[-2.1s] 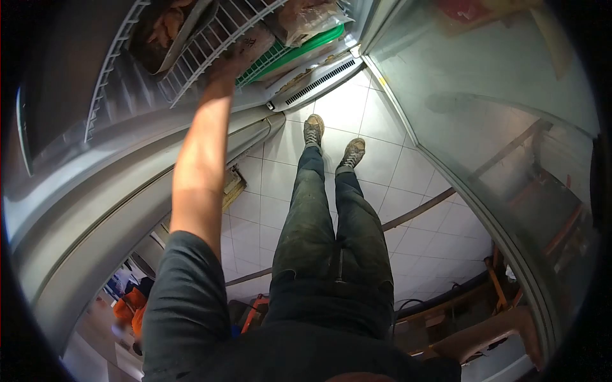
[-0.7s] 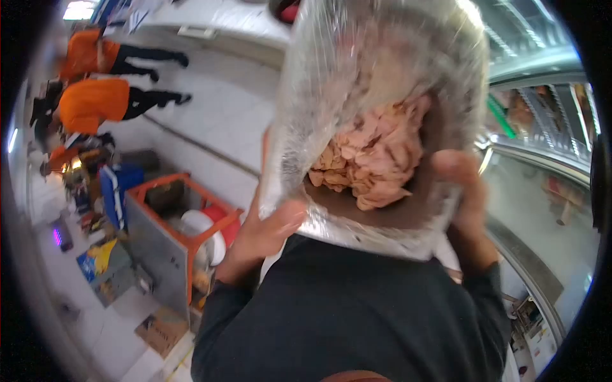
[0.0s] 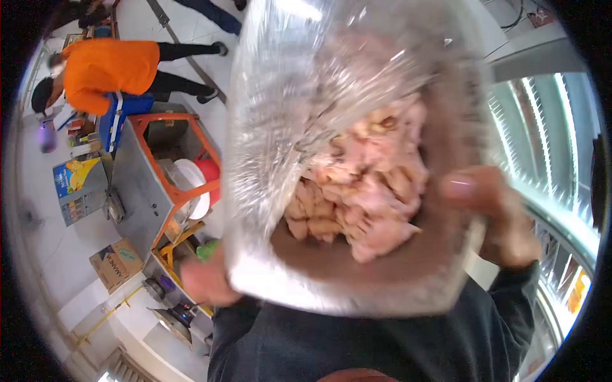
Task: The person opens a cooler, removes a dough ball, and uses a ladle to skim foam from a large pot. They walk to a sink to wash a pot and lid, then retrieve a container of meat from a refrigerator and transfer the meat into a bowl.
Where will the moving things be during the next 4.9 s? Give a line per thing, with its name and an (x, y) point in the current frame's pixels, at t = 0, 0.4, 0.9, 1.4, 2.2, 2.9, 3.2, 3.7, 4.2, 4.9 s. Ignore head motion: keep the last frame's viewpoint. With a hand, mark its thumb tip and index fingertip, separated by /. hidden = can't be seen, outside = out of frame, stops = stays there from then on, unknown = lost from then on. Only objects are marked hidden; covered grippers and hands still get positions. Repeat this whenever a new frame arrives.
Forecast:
rectangular steel food pan with cling film: (356, 148) (349, 55) (359, 10) outside outside (483, 11) (486, 11) outside outside outside
pink plastic scoop: hidden (413, 11) (420, 37) outside (416, 17) (433, 16) (440, 16) (452, 17) (441, 1) outside
pile of sliced pink meat: (356, 177) (366, 86) (376, 32) (399, 16) (412, 29) (433, 29) (441, 26) (435, 25) (435, 28) (443, 30)
left hand: (158, 262)/(234, 211) (341, 84)/(347, 85) (354, 19)/(348, 21) outside outside outside outside outside outside outside
right hand: (410, 196)/(424, 109) (408, 26)/(401, 24) (441, 51)/(438, 45) (429, 17)/outside (436, 29)/(429, 22) (454, 41)/(451, 42) (460, 39)/(454, 36) (474, 37)/(467, 25) (450, 21)/(452, 25) (464, 11)/(464, 14)

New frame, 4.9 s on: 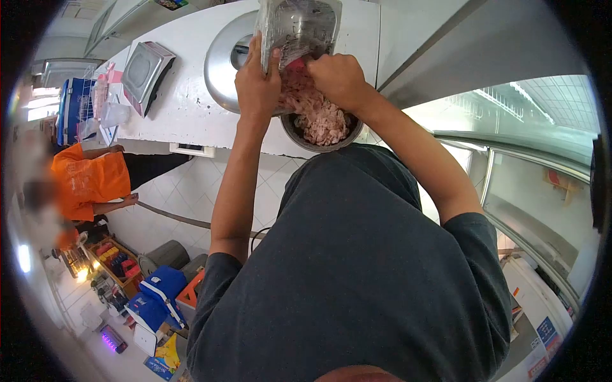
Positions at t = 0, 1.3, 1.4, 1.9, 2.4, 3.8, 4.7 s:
rectangular steel food pan with cling film: (299, 43) (314, 43) (318, 41) (305, 54) (302, 48) (253, 87) (263, 126)
pink plastic scoop: (297, 65) (299, 69) (298, 79) (295, 70) (291, 69) (329, 123) (337, 133)
left hand: (279, 52)/(262, 37) (282, 59)/(271, 32) (282, 55)/(273, 31) (280, 56)/(264, 36) (275, 56)/(259, 35) (234, 100)/(233, 91) (237, 132)/(246, 124)
right hand: (318, 74)/(320, 74) (330, 80)/(327, 77) (330, 89)/(325, 85) (314, 84)/(306, 77) (319, 85)/(314, 79) (343, 121)/(345, 120) (291, 149)/(297, 112)

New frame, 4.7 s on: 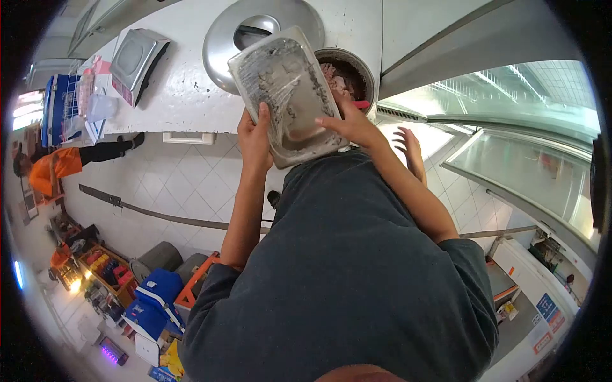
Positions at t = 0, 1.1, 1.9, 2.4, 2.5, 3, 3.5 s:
rectangular steel food pan with cling film: (289, 97) (334, 159) (386, 252) (410, 281) (421, 281) (468, 278) (516, 282)
left hand: (262, 104)/(267, 97) (306, 150)/(278, 118) (374, 252)/(361, 254) (409, 277)/(405, 278) (421, 275)/(419, 275) (471, 269)/(480, 262) (524, 277)/(530, 274)
right hand: (320, 122)/(322, 86) (380, 159)/(350, 125) (421, 230)/(386, 216) (436, 273)/(420, 264) (444, 277)/(432, 268) (477, 281)/(477, 267) (514, 283)/(521, 273)

